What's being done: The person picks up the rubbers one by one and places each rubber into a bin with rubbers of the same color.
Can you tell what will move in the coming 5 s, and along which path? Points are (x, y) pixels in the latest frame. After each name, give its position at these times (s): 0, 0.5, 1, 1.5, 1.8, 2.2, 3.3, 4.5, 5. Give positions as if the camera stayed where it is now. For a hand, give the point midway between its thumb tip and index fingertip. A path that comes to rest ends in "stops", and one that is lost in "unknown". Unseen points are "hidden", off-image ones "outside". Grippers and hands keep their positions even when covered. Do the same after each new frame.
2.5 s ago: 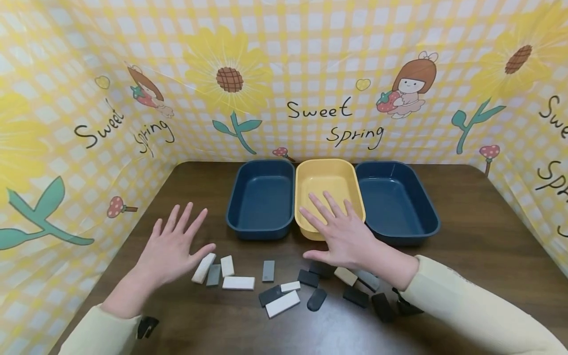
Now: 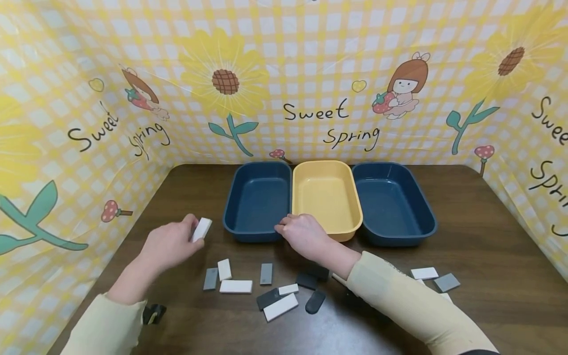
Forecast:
white rectangular rubber: (201, 230) (239, 186) (257, 175) hidden hidden hidden (253, 188) stops
left hand: (192, 233) (227, 190) (243, 179) (246, 185) (247, 188) (247, 186) (212, 194) (223, 267) (222, 270)

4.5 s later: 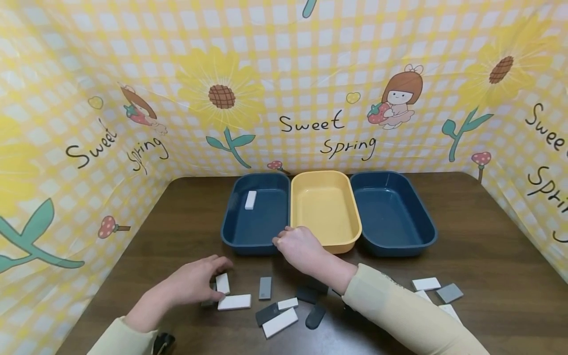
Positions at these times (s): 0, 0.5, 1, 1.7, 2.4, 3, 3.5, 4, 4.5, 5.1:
short white rubber: (223, 283) (222, 284) (222, 280) (222, 278) (225, 242) (262, 197) (266, 190) hidden hidden hidden
left hand: (221, 280) (221, 283) (220, 281) (220, 277) (223, 242) (259, 200) (260, 189) (256, 198) stops

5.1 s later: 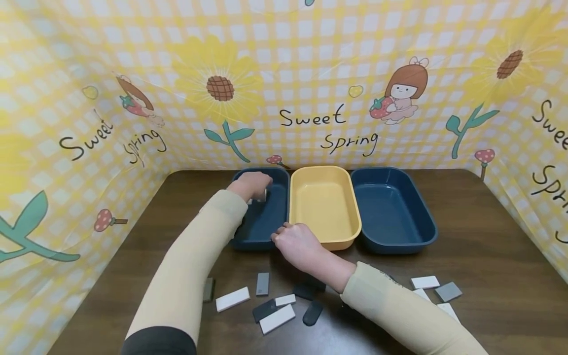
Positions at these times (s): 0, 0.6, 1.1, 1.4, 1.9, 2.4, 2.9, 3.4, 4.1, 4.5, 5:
long white rubber: (233, 299) (233, 299) (233, 299) (233, 299) (234, 297) (233, 297) (227, 282) (223, 242) (258, 188) (275, 185) (276, 191)
left hand: (259, 193) (241, 202) (220, 237) (222, 263) (230, 299) (226, 297) (221, 281) (215, 243) (248, 192) (264, 187) (264, 195)

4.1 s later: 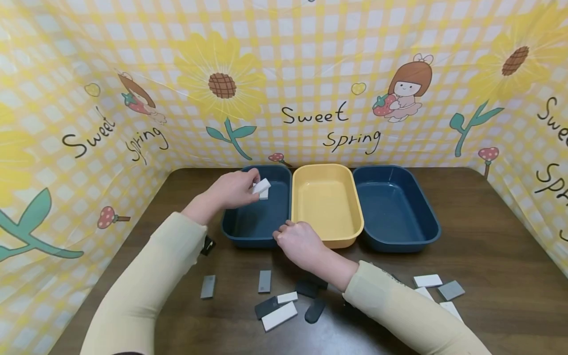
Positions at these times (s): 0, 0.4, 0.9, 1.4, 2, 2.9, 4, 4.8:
long white rubber: (260, 186) (278, 183) (279, 189) stops
left hand: (250, 190) (266, 185) (266, 193) (270, 193) (270, 195) (274, 195) (234, 189) (200, 266)

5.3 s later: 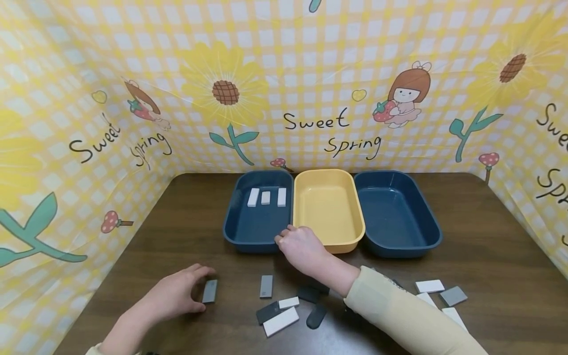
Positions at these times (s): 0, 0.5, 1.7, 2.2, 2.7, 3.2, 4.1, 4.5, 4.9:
gray rectangular rubber: (209, 291) (210, 290) (222, 260) (246, 230) (272, 205) (296, 192) (309, 204) stops
left hand: (204, 290) (204, 291) (215, 259) (239, 230) (264, 209) (288, 194) (296, 203) (294, 201) (297, 198)
right hand: (271, 241) (272, 241) (304, 233) (337, 228) stops

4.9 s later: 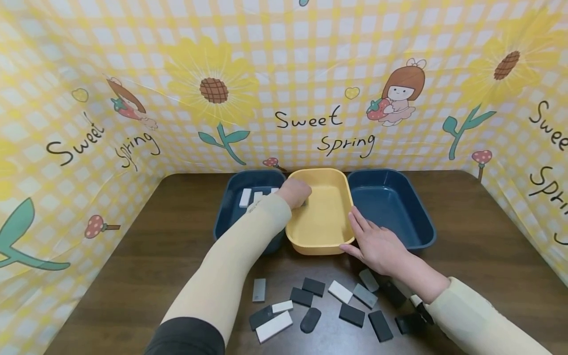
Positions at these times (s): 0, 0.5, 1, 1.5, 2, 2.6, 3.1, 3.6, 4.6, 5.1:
gray rectangular rubber: (259, 290) (259, 290) (259, 290) (259, 290) (259, 290) (257, 292) (254, 291) (280, 278) (327, 224) (329, 195)
left hand: (290, 198) (294, 195) (283, 208) (245, 235) (240, 246) (241, 246) (241, 247) (241, 248) (280, 232) (282, 235)
right hand: (334, 229) (334, 229) (333, 229) (321, 233) (274, 272) (247, 290) (247, 292) (269, 278) (315, 229) (316, 199)

